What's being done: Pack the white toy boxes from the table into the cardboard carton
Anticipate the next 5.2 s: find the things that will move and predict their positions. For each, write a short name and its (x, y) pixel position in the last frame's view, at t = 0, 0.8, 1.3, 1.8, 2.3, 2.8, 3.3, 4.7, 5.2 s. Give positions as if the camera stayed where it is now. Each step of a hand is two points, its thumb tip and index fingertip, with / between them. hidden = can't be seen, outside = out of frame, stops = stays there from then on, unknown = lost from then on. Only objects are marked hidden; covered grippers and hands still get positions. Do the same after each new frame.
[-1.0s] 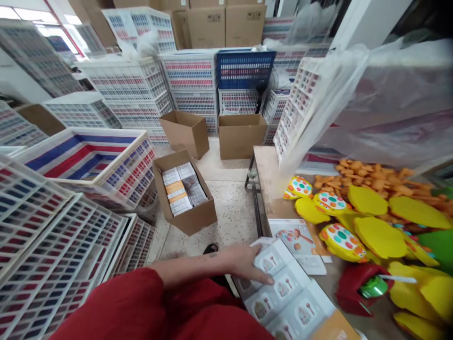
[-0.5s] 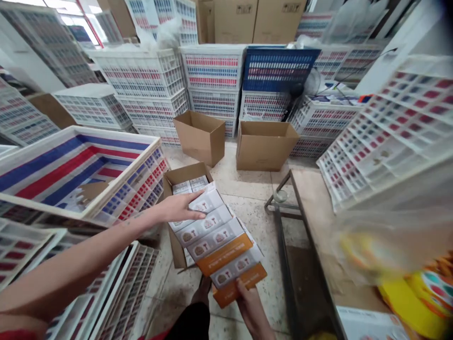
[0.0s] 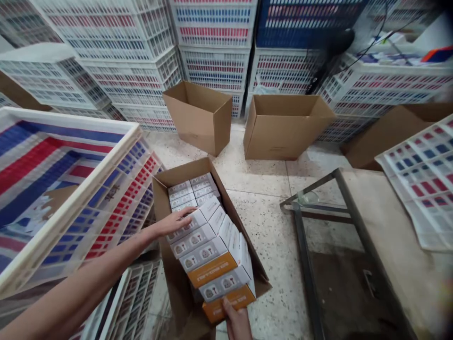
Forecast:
stack of white and orange toy boxes: (212, 257) (221, 242) (220, 234) (220, 228) (223, 226) stops
left hand: (194, 216)/(197, 210) (214, 201)/(214, 204) unknown
right hand: (224, 299)/(224, 281) (226, 269)/(230, 263) (229, 251)/(227, 250) unknown

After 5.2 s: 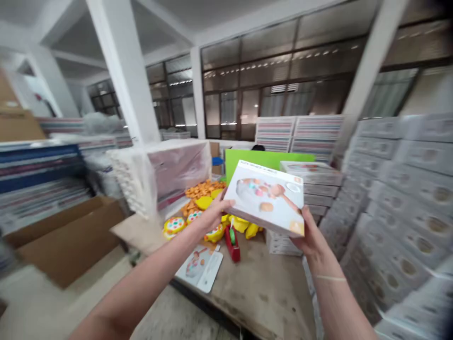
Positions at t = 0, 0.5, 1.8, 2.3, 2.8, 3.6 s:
small bunch of white toy boxes: (265, 197) (180, 301) hidden outside outside outside
left hand: (235, 202)/(232, 189) outside/(113, 319) unknown
right hand: (304, 204)/(282, 202) (194, 295)/(190, 292) unknown

